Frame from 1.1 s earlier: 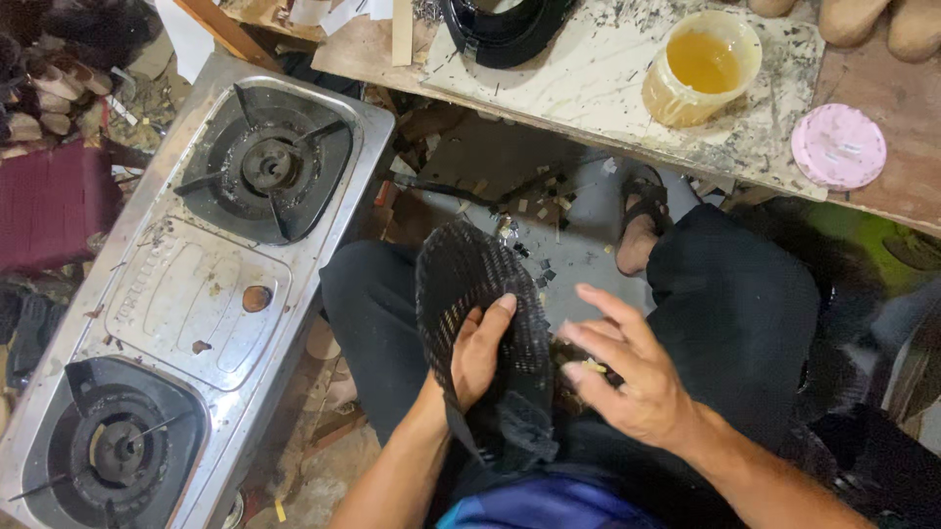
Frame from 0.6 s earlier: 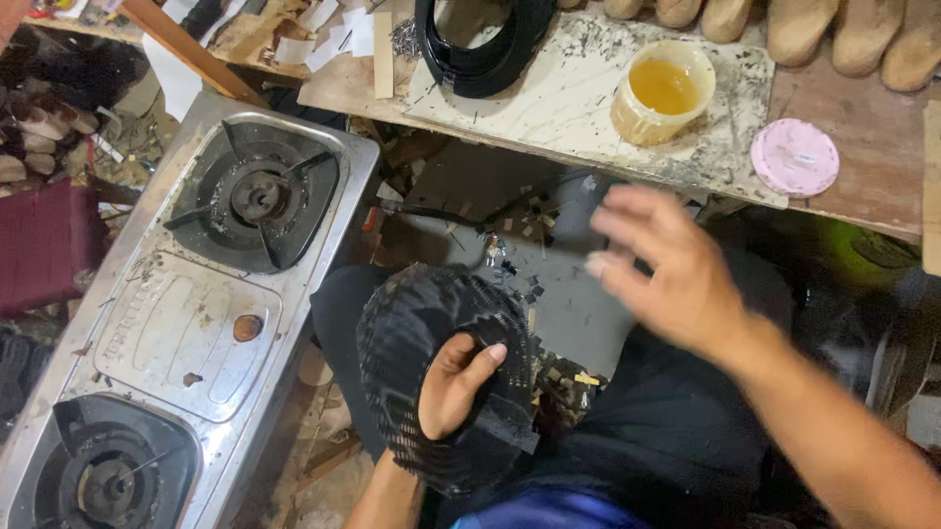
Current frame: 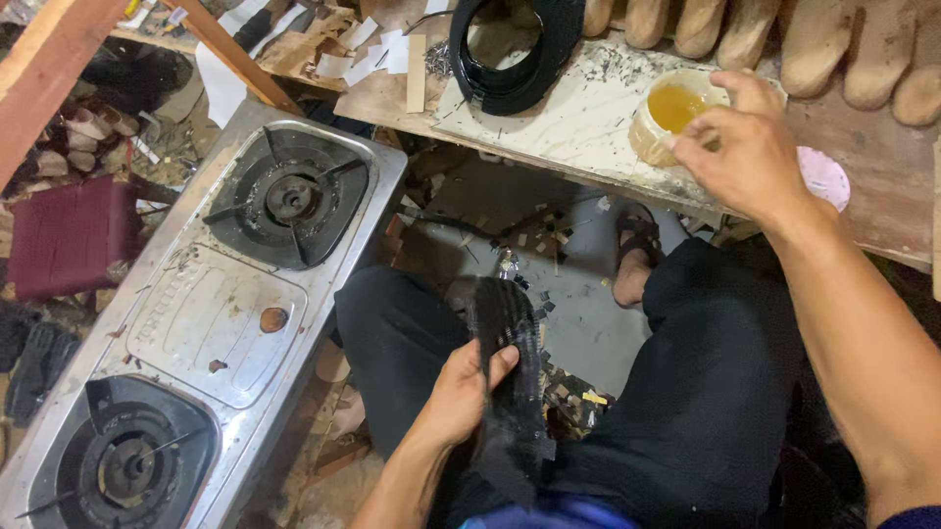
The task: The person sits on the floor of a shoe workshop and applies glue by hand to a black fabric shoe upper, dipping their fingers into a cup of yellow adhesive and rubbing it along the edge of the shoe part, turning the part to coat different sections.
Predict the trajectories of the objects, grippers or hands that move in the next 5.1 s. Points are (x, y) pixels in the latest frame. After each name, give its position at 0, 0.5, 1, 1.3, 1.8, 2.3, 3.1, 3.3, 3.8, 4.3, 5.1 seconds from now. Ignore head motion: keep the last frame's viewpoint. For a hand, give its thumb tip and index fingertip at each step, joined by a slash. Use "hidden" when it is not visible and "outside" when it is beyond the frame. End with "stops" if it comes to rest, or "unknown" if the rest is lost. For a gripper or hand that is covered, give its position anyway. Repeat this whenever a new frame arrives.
black mesh fabric shoe upper: (510, 382) (478, 362) (472, 365) (475, 363) (451, 398) (475, 378) (494, 391) (466, 380) (476, 384) (511, 389) (478, 371)
left hand: (514, 349)/(526, 343) (525, 346)/(543, 341) (520, 349)/(533, 344) (498, 347)/(483, 327) (488, 344)/(475, 343) (502, 341)/(512, 328) (526, 348)/(536, 325) (517, 340)/(525, 340) (520, 334)/(524, 323) (518, 346)/(526, 347) (519, 325)/(531, 313)
right hand: (658, 136)/(680, 130) (570, 396)/(547, 371) (596, 381)/(566, 368) (641, 260)/(635, 223) (638, 147)/(668, 97) (610, 307)/(602, 281) (594, 380)/(563, 364) (585, 393)/(558, 393) (591, 401)/(555, 401) (662, 178)/(674, 134) (572, 394)/(544, 362)

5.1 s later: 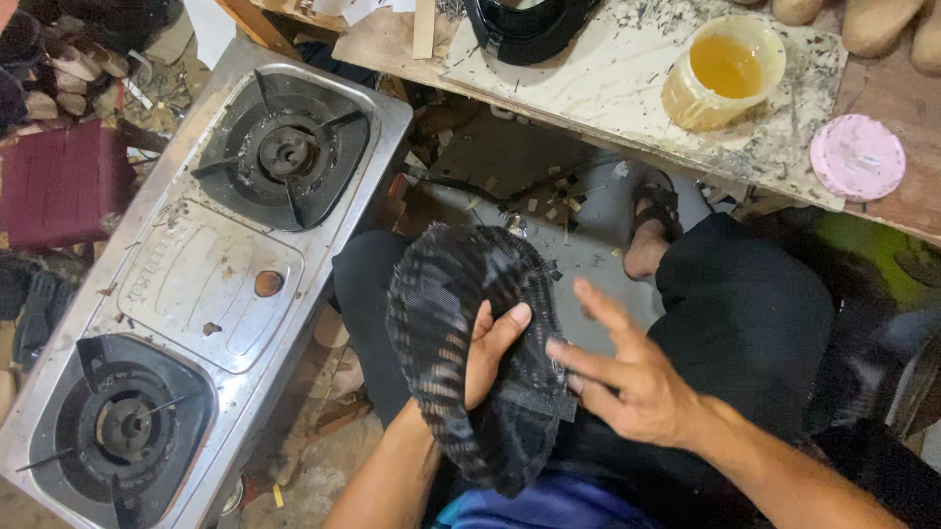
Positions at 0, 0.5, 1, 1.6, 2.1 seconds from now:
black mesh fabric shoe upper: (476, 353) (520, 367) (467, 356) (432, 369) (790, 449)
left hand: (523, 307)/(536, 293) (537, 335)/(554, 318) (521, 316)/(535, 299) (525, 344)/(539, 349) (481, 368)/(486, 353)
right hand: (574, 382)/(547, 349) (606, 337)/(575, 342) (591, 413)/(567, 394) (557, 424)/(603, 346) outside

